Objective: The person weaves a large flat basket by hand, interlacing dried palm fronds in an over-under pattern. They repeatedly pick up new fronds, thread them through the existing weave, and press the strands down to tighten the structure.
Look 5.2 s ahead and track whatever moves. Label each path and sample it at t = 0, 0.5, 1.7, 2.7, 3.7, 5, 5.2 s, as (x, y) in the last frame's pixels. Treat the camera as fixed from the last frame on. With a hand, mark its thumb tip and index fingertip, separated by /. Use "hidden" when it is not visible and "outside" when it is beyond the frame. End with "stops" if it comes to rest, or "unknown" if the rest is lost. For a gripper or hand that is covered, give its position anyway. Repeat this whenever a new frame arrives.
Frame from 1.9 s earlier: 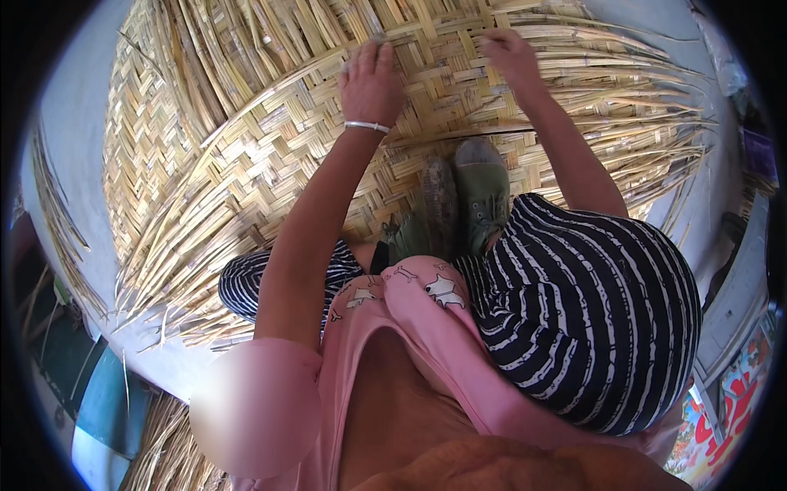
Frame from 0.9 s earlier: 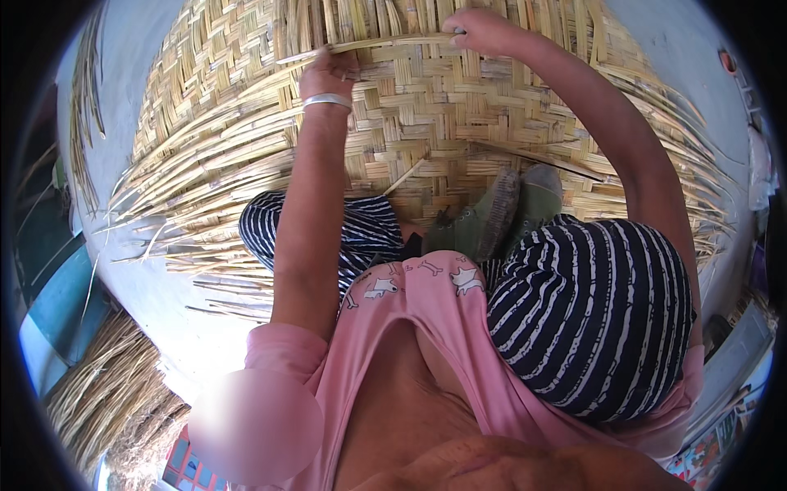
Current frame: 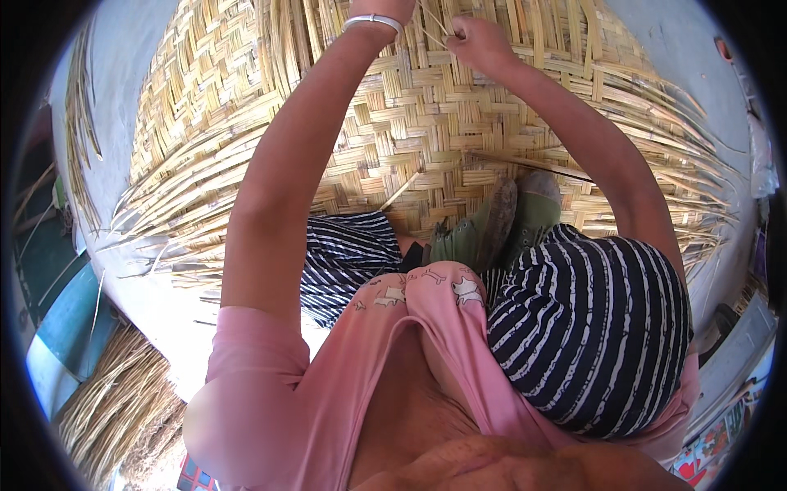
short flat dried frond strip: (429, 36) (370, 55) (455, 17) (429, 22) (359, 55) (414, 49) (411, 42)
left hand: outside (361, 3)/(365, 6) (430, 10)/(421, 1) (423, 9)/(430, 7) (403, 74)/(404, 63) (396, 46)/(387, 38) (384, 49)/(383, 38)
right hand: (447, 38)/(462, 40) (439, 48)/(440, 44) (452, 38)/(464, 46) (445, 47)/(445, 40) (459, 59)/(442, 47) (467, 61)/(472, 58) (461, 61)/(467, 58)

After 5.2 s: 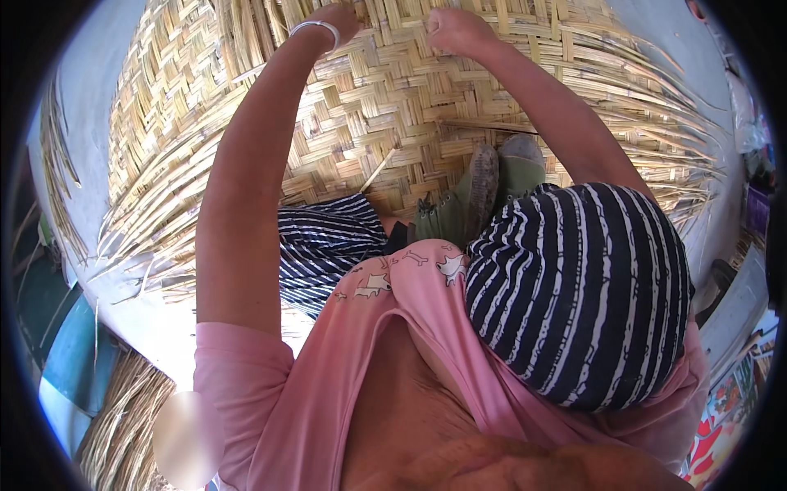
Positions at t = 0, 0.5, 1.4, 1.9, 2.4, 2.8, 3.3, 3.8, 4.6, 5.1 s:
short flat dried frond strip: (379, 23) (344, 33) (303, 46) (303, 46) (290, 52) outside outside outside outside outside
left hand: (351, 32)/(350, 23) (317, 43)/(294, 43) (151, 349)/(150, 347) (221, 368)/(225, 374) (164, 333)/(163, 334) (122, 84)/(129, 69) (256, 55)/(258, 42) (237, 46)/(243, 39) (245, 48)/(249, 44) (247, 45)/(242, 45)
right hand: (430, 37)/(436, 33) (430, 37)/(440, 32) (520, 68)/(510, 55) (390, 5)/outside (345, 30)/(346, 26) (352, 20)/(368, 23) (350, 24)/(369, 32) (355, 22)/(375, 30) (353, 25)/(373, 32) (350, 28)/(369, 34)

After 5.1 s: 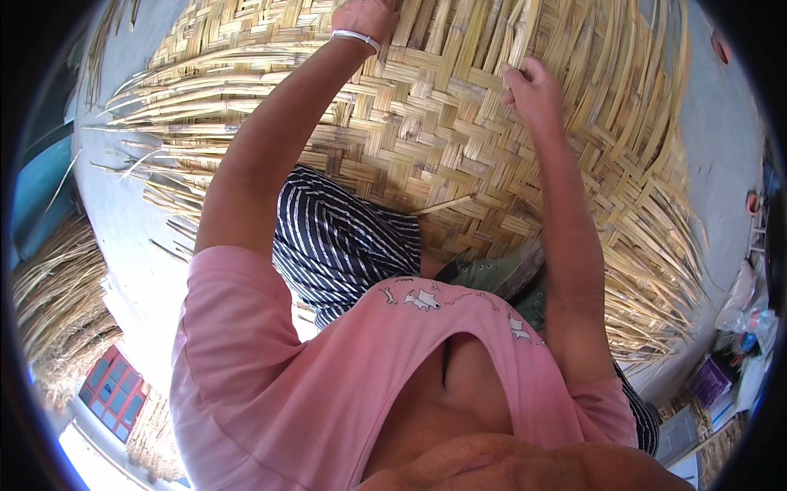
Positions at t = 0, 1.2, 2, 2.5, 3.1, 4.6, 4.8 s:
short flat dried frond strip: (524, 29) (525, 28) (528, 41) (531, 44) (511, 28) (438, 52) (435, 47)
left hand: (395, 5)/(388, 1) outside (502, 1)/outside (502, 15)/(498, 6) (499, 19)/(504, 10) (376, 35)/(366, 38) (377, 28)/(368, 27)
right hand: (503, 67)/(512, 82) (509, 62)/(518, 79) (509, 64)/(519, 84) (511, 65)/(521, 85) (500, 68)/(503, 64) (499, 68)/(496, 60) (501, 70)/(501, 54)

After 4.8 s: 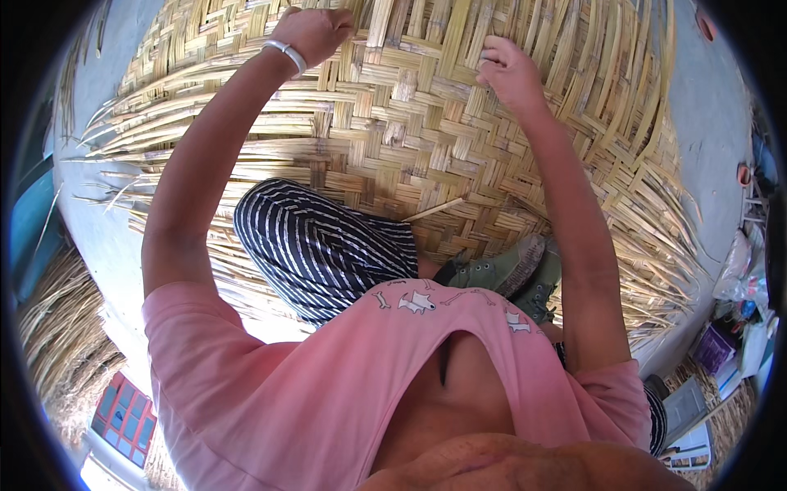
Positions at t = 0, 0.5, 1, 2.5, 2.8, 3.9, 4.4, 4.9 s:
short flat dried frond strip: (412, 44) (396, 46) (388, 50) hidden hidden hidden hidden hidden
long flat dried frond strip: hidden hidden hidden (223, 202) (217, 200) (120, 275) (112, 188) (221, 93)
left hand: (349, 29)/(339, 29) (352, 34)/(343, 36) (244, 55)/(242, 48) (186, 204)/(185, 200) (181, 203)/(182, 202) (65, 286)/(66, 271) (160, 255)/(168, 245) (208, 216)/(213, 198)
right hand: (483, 63)/(482, 46) (410, 85)/(412, 55) (408, 98)/(409, 68) (296, 260)/(280, 239) (297, 274)/(276, 260) (232, 260)/(226, 238) (133, 278)/(154, 277) (202, 164)/(191, 166)

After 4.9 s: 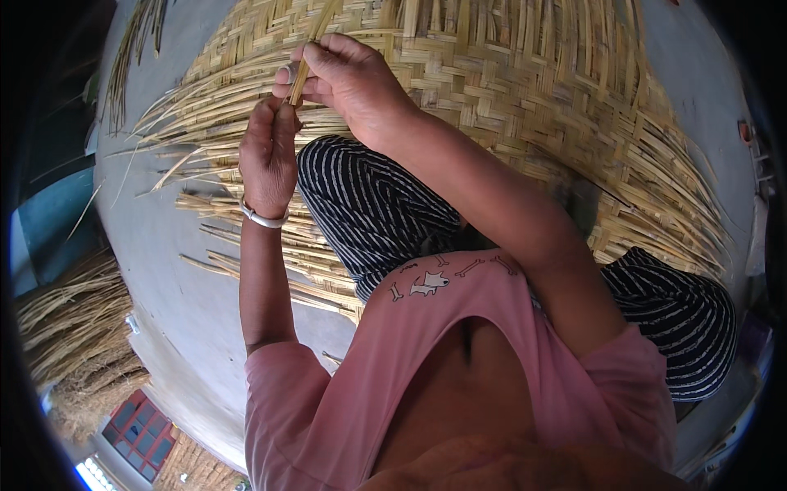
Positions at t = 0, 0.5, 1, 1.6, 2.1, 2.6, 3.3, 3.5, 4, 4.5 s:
long flat dried frond strip: (325, 17) (337, 4) (333, 4) outside outside outside (360, 10) (351, 29) (342, 19) (344, 32)
left hand: (288, 109)/(294, 100) (287, 83)/(294, 77) (258, 91)/(260, 83) (391, 14)/outside (427, 7)/(415, 11) outside (388, 13)/(391, 8) (381, 24)/(383, 20) (364, 12)/(365, 10) (362, 32)/(361, 28)
right hand: (308, 46)/(292, 58) (319, 51)/(306, 67) (314, 73)/(307, 87) (456, 37)/(452, 36) (441, 38)/(443, 28) (447, 34)/(447, 27) (440, 39)/(438, 37) (440, 36)/(439, 36) (437, 37)/(438, 38) (444, 32)/(447, 37)

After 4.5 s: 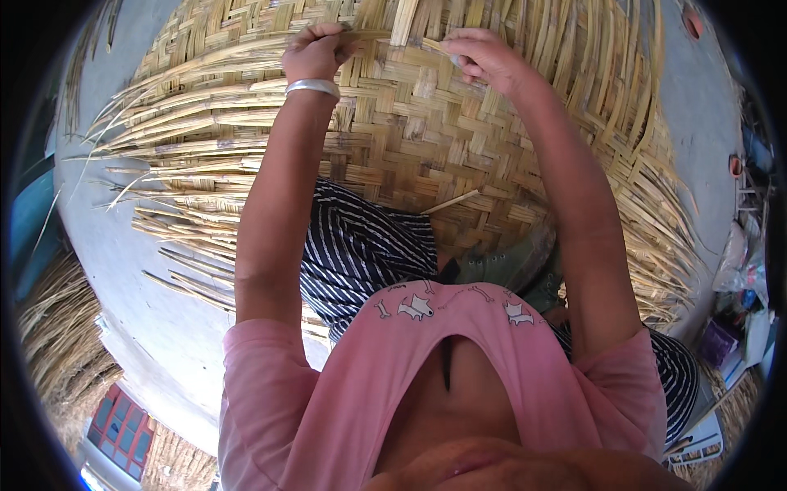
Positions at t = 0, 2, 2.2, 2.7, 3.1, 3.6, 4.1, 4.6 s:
long flat dried frond strip: (314, 34) (313, 44) (311, 45) (289, 43) (280, 39) (308, 41) (316, 37) (336, 38)
left hand: (336, 33)/(335, 28) (353, 39)/(355, 37) (352, 42)/(352, 40) (308, 41)/(301, 40) (321, 14)/(318, 13) (349, 49)/(342, 51) (327, 45)/(319, 38) (336, 45)/(331, 41)
right hand: (440, 43)/(442, 49) (436, 48)/(439, 51) (435, 50)/(430, 46) (419, 45)/(405, 30) (378, 70)/(383, 39) (408, 84)/(426, 49) (441, 60)/(440, 41) (448, 54)/(448, 47)

